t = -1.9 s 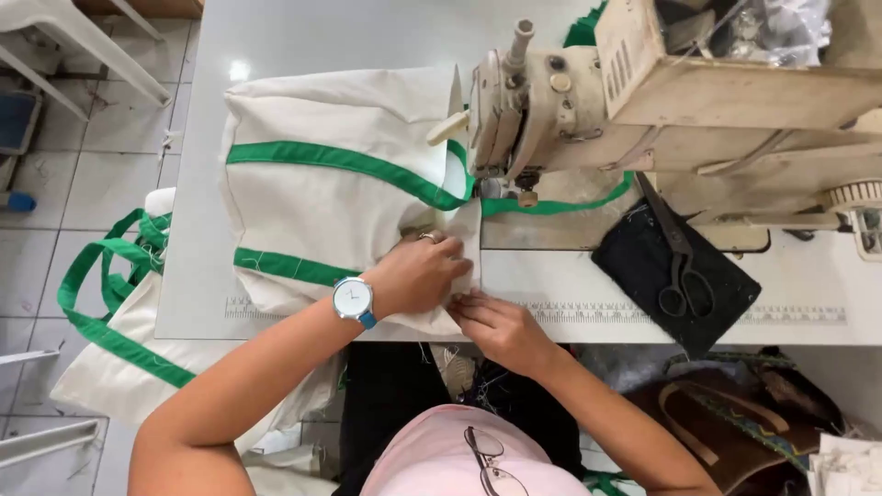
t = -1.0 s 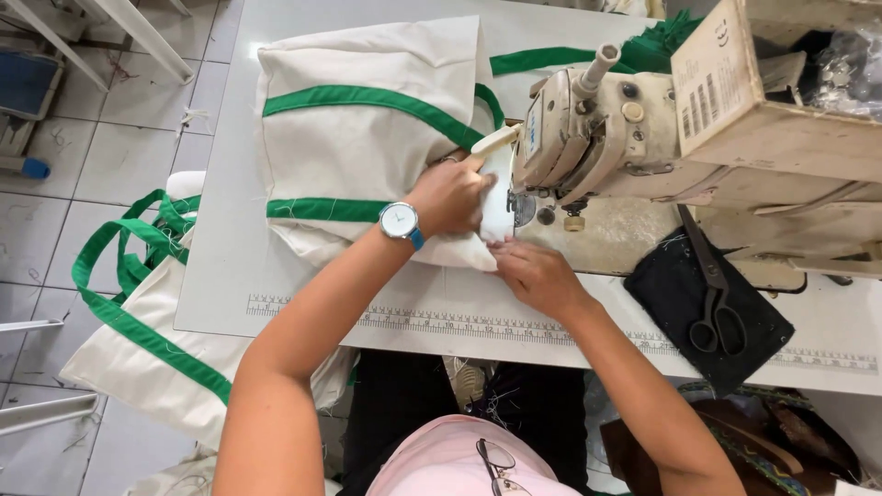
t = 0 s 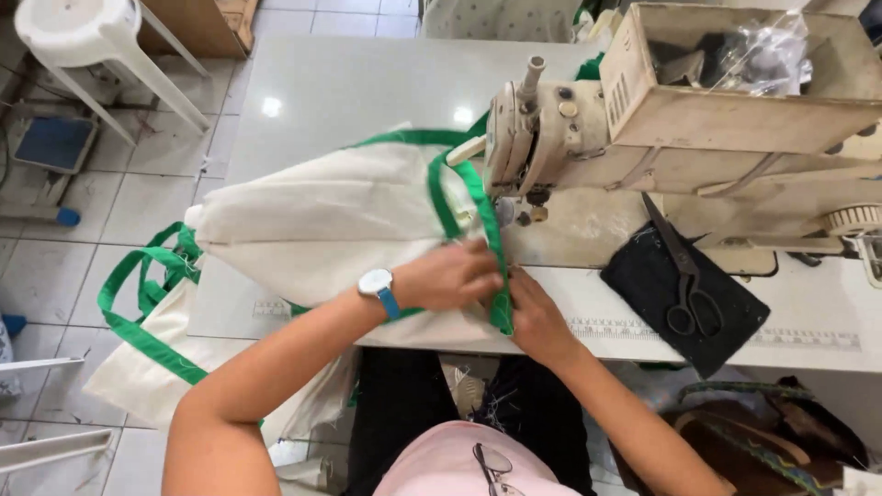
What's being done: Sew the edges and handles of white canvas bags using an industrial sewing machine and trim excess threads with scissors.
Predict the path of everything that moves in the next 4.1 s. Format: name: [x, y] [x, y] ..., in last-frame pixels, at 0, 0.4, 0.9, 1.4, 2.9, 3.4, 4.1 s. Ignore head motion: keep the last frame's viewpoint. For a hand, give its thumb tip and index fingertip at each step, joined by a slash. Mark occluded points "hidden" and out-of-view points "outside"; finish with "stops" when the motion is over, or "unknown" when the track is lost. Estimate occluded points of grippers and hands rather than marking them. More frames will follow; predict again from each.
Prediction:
white canvas bag with green handles: [351, 234] [353, 219] [345, 217] [346, 189] [348, 203] [351, 190] [346, 184]
left hand: [498, 283]/[496, 283] [472, 258]/[485, 254] [478, 266]/[472, 232] [472, 229]/[469, 199] [498, 307]/[486, 252] [499, 271]/[486, 228] [499, 257]/[478, 232]
right hand: [491, 304]/[490, 289] [491, 302]/[479, 299] [480, 308]/[475, 304] [483, 274]/[476, 265] [503, 253]/[501, 253] [514, 236]/[504, 222] [736, 257]/[743, 251]

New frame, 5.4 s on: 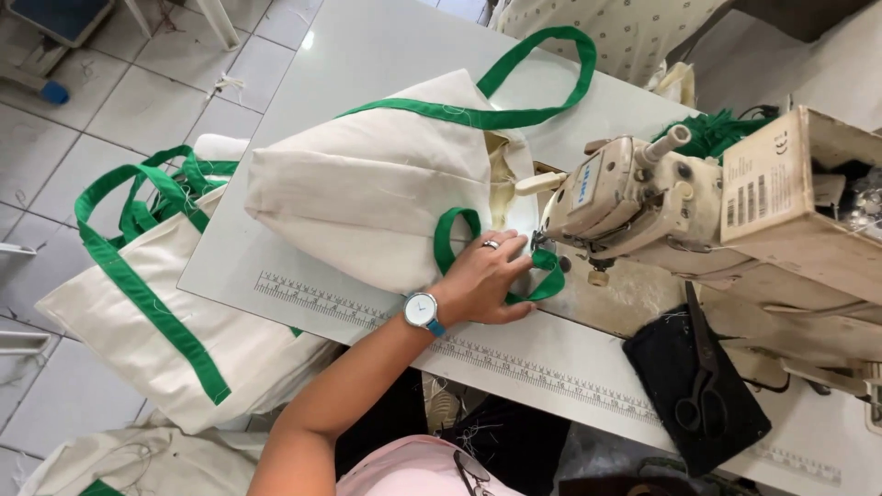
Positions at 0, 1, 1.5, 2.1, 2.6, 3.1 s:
white canvas bag with green handles: [389, 186] [377, 182] [373, 184] [299, 208] [283, 221] [288, 212]
large black scissors: [704, 369] [704, 369] [704, 369] [704, 369] [699, 379] [532, 419]
left hand: [531, 309]/[525, 269] [511, 317]/[500, 273] [507, 326]/[516, 272] [449, 318]/[453, 281] [473, 300]/[459, 262] [432, 287]/[450, 262]

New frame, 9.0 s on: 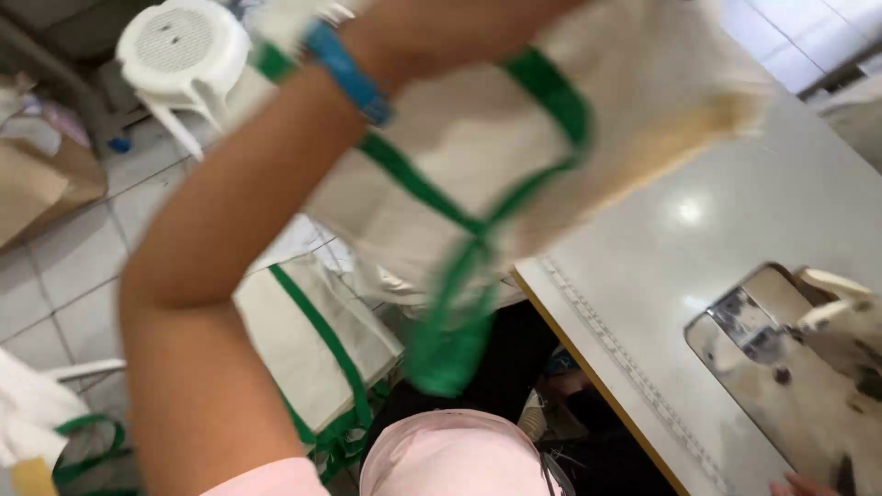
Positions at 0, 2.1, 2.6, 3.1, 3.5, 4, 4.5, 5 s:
large black scissors: hidden [848, 473] [848, 473] [646, 333] [504, 234] [506, 215] [496, 247] [499, 258]

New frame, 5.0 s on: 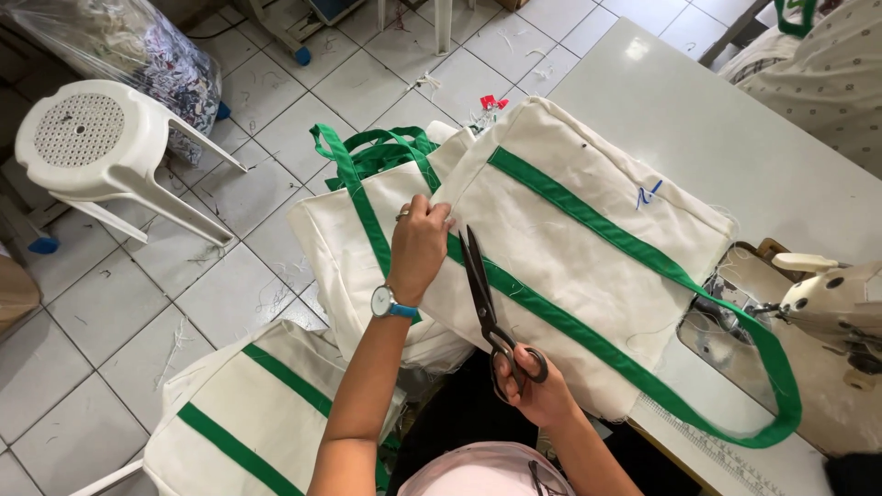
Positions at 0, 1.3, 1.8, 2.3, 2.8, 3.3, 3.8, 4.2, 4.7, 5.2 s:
white canvas bag with green handles and blue mark: [576, 255] [574, 248] [574, 248] [574, 248] [574, 248] [574, 248] [600, 261] [583, 259] [580, 251] [586, 253]
large black scissors: [489, 324] [587, 349] [587, 389] [610, 389] [701, 441] outside outside outside outside outside
left hand: [449, 219]/[445, 209] [423, 243]/[426, 219] [447, 224]/[450, 224] [537, 226]/[545, 206] [368, 177]/[339, 182] [707, 377]/[702, 329] [668, 397]/[674, 376] [639, 433]/[647, 410] [738, 443]/[799, 427] [682, 352]/[683, 374]
right hand: [517, 347]/[505, 371] [591, 403]/[577, 413] [589, 426]/[578, 442] [602, 436]/[593, 451] [670, 492]/outside outside outside [801, 489]/[808, 479] outside outside

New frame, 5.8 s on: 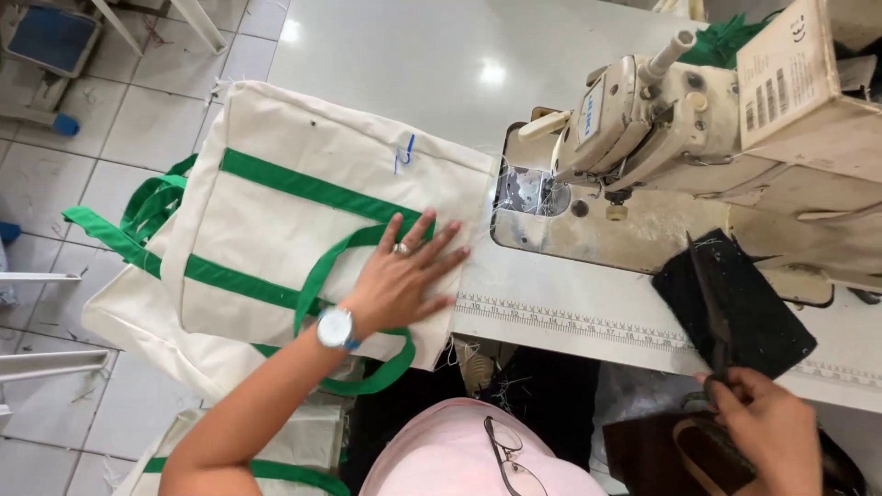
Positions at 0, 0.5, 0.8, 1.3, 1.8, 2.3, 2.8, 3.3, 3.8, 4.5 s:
white canvas bag with green handles and blue mark: [333, 223] [344, 244] [336, 255] [338, 262] [339, 260] [343, 275] [324, 274] [289, 273] [308, 288] [317, 292]
large black scissors: [719, 333] [519, 354] [500, 331] [499, 325] [497, 307] [494, 265] [508, 272] [483, 285] [482, 278] [472, 268]
left hand: [456, 297]/[469, 239] [463, 262]/[472, 220] [464, 280]/[470, 236] [468, 294]/[472, 248] [469, 297]/[475, 254] [461, 326]/[470, 285] [443, 321]/[448, 269] [394, 269]/[400, 228] [378, 190]/[382, 182] [399, 206]/[407, 196]
right hand: [707, 385]/[711, 390] [541, 399]/[532, 413] [504, 370]/[503, 390] [517, 352]/[503, 378] [503, 342]/[500, 365] [514, 292]/[493, 320] [525, 305]/[512, 326] [517, 308]/[506, 343] [507, 322]/[508, 339] [478, 340]/[509, 332]

